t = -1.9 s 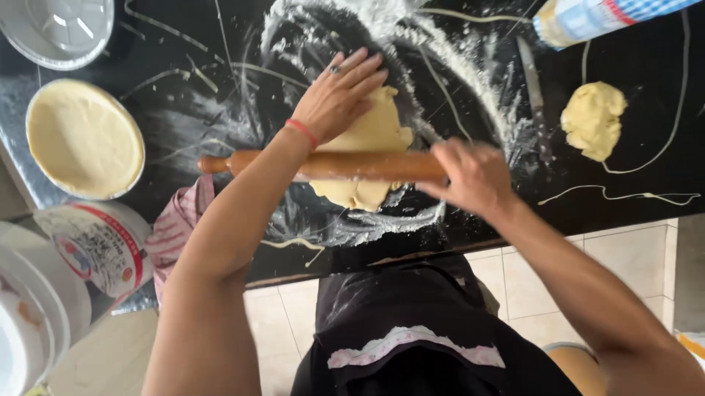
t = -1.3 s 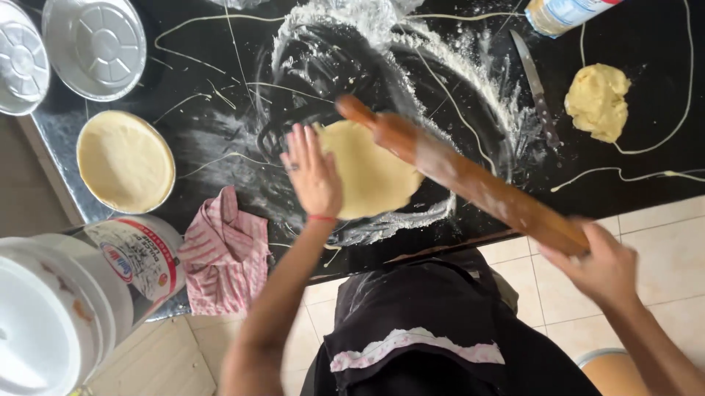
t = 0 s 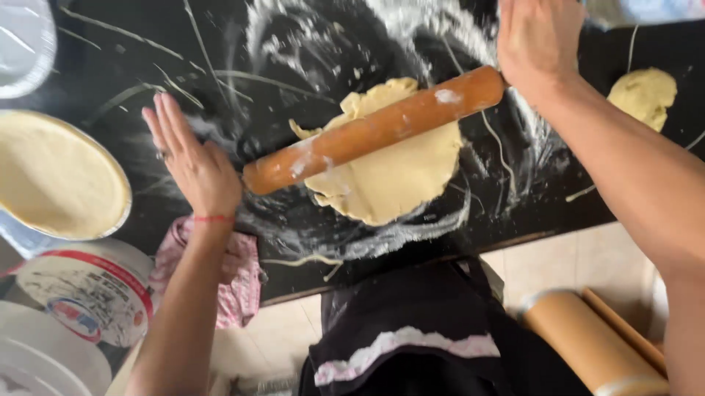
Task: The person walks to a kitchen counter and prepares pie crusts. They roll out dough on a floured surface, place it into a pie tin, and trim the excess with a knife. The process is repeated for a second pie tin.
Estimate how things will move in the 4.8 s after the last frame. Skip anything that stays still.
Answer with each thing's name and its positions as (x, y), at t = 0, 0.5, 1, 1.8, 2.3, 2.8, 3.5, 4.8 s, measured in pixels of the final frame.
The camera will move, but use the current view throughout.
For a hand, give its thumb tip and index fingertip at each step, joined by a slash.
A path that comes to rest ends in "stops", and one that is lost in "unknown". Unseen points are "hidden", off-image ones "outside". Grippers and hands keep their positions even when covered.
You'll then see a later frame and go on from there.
wooden rolling pin: (374, 130) (383, 177) (369, 133) (388, 190) (404, 216) (404, 220) (371, 82) (553, 166)
left hand: (200, 159)/(166, 105) (243, 213)/(215, 164) (199, 156)/(155, 108) (238, 203)/(235, 185) (273, 246)/(273, 237) (275, 248)/(275, 240) (172, 11)/outside (427, 115)/(454, 61)
right hand: outside (522, 103)/(510, 104) (526, 7)/(523, 12) (509, 71)/(505, 85) (531, 126)/(524, 128) (542, 157)/(528, 158) outside (575, 262)/(585, 255)

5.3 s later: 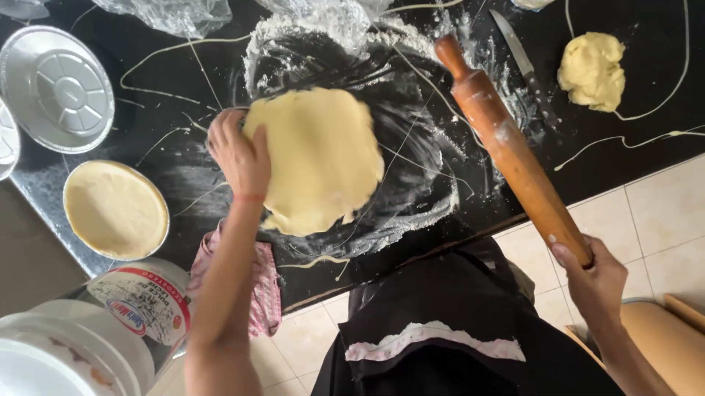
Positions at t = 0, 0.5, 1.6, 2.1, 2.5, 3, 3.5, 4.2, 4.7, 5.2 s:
wooden rolling pin: (518, 163) (396, 175) (381, 142) (385, 173) (350, 93) (345, 87) (308, 15) (298, 7) stops
flat sheet of dough: (315, 161) (375, 129) (375, 129) (375, 129) (375, 129) (375, 129) (375, 129) (369, 131) (382, 143) (398, 141)
round foil pie tin: (56, 89) (56, 89) (56, 89) (56, 89) (56, 89) (56, 89) (58, 89) (257, 180) (252, 175) (252, 175)
left hand: (271, 128)/(259, 126) (218, 169)/(216, 145) (224, 150)/(216, 125) (259, 202)/(256, 191) (216, 130)/(230, 130) (211, 136)/(221, 134) (117, 101)/(109, 93) (329, 216)/(296, 198) (308, 86)/(303, 79) (357, 140)/(335, 128)
right hand: (557, 242)/(567, 240) (476, 202)/(494, 170) (493, 57)/(490, 26) (497, 120)/(490, 108) outside outside outside (367, 64)/(387, 27) (398, 98)/(406, 78) (438, 105)/(431, 88)

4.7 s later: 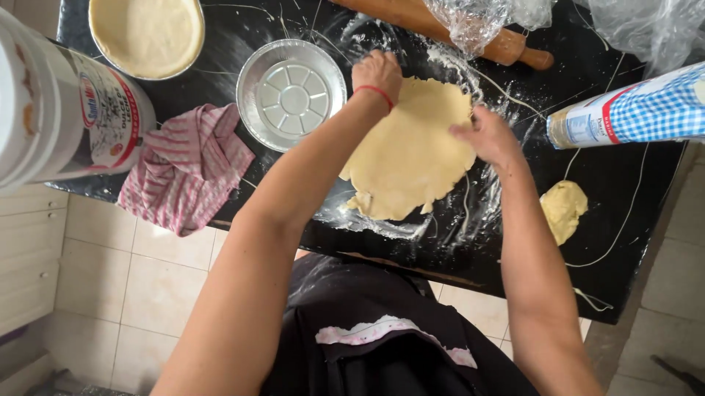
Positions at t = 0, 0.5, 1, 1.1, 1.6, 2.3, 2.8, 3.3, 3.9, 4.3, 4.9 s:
flat sheet of dough: (410, 148) (420, 158) (383, 158) (355, 141) (292, 88) (323, 141) (324, 132) (328, 143) (336, 139) (339, 137) (347, 141)
left hand: (386, 71)/(384, 64) (388, 136)/(378, 116) (331, 145)/(341, 127) (300, 144)/(308, 124) (252, 85)/(230, 77) (283, 109)/(256, 91) (278, 144)/(262, 143) (284, 118)/(267, 109) (284, 144)/(268, 124) (296, 141)/(286, 133) (303, 114)/(294, 90)
right hand: (452, 122)/(463, 116) (469, 151)/(471, 137) (416, 156)/(422, 132) (392, 143)/(396, 116) (335, 84)/(348, 45) (292, 159)/(296, 117) (285, 192)/(296, 136) (280, 196)/(295, 143) (279, 190)/(292, 139) (280, 190)/(289, 144) (276, 186)/(297, 134)

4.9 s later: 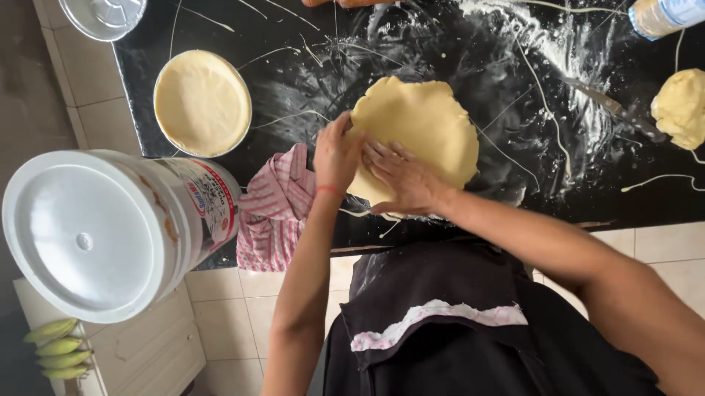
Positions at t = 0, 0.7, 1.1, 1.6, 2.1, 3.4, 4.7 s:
flat sheet of dough: (413, 144) (406, 163) (418, 153) (416, 149) (413, 144) (407, 156) (411, 157)
left hand: (362, 138)/(346, 120) (360, 151)/(342, 141) (366, 157)/(347, 152) (359, 162)/(351, 169) (359, 166)/(354, 174) (439, 169)/(433, 129) (451, 167)/(437, 130)
right hand: (369, 214)/(365, 158) (370, 206)/(374, 151) (369, 219)/(375, 172) (378, 219)/(370, 167) (375, 219)/(371, 161) (451, 123)/(463, 106) (600, 126)/(618, 101)

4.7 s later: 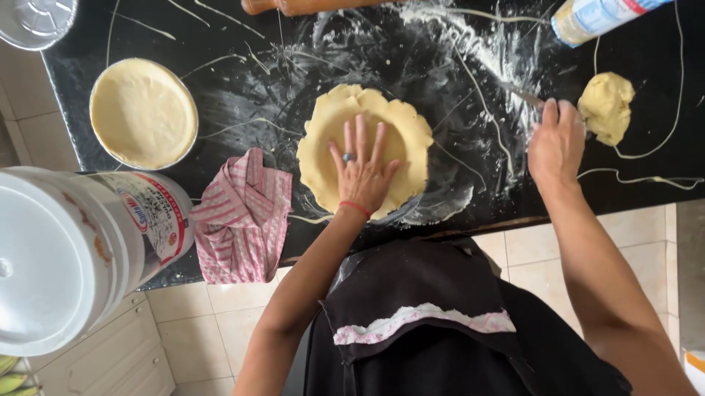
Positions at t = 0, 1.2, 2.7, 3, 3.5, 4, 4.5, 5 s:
kitchen knife: (540, 105) (348, 163) (341, 121) (340, 114) (347, 103) (339, 112) (337, 93) (362, 106)
left hand: (404, 161)/(389, 124) (317, 149)/(311, 148) (396, 169)/(389, 131) (398, 167)/(388, 126) (399, 168)/(389, 125) (399, 167)/(389, 124) (398, 168)/(388, 125) (400, 167)/(383, 120)
right hand: (540, 119)/(553, 95) (359, 175)/(348, 166) (362, 113)/(359, 121) (362, 106)/(353, 107) (368, 98)/(356, 98) (369, 104)/(353, 107) (362, 90)/(342, 88) (384, 108)/(374, 101)

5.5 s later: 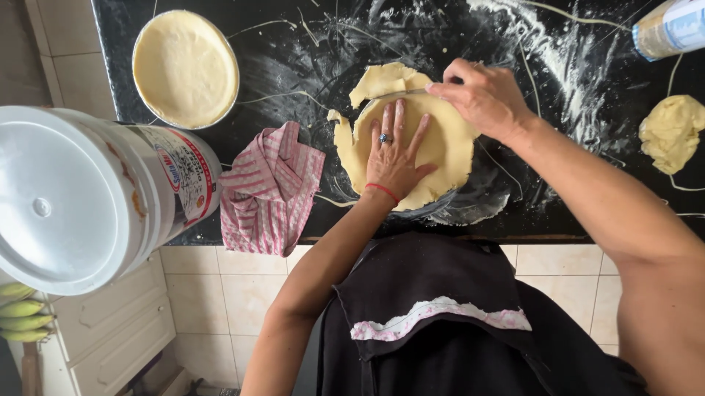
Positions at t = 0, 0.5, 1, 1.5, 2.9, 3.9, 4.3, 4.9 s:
flat sheet of dough: (408, 146) (408, 146) (408, 146) (408, 146) (412, 153) (407, 154) (402, 157) (395, 157)
kitchen knife: (424, 91) (436, 87) (438, 86) (453, 87) (455, 100) (449, 97) (438, 107) (440, 101)
left hand: (438, 165)/(429, 113) (440, 166)/(431, 112) (439, 166)/(429, 111) (439, 166)/(429, 113) (410, 96)/(396, 96) (393, 101)/(383, 105) (389, 106)/(376, 110) (376, 111)/(366, 113)
right hand: (437, 92)/(435, 86) (449, 93)/(442, 87) (460, 92)/(447, 84) (467, 94)/(458, 87) (475, 120)/(456, 110) (469, 115)/(453, 110) (454, 119)/(442, 109) (456, 114)/(444, 107)

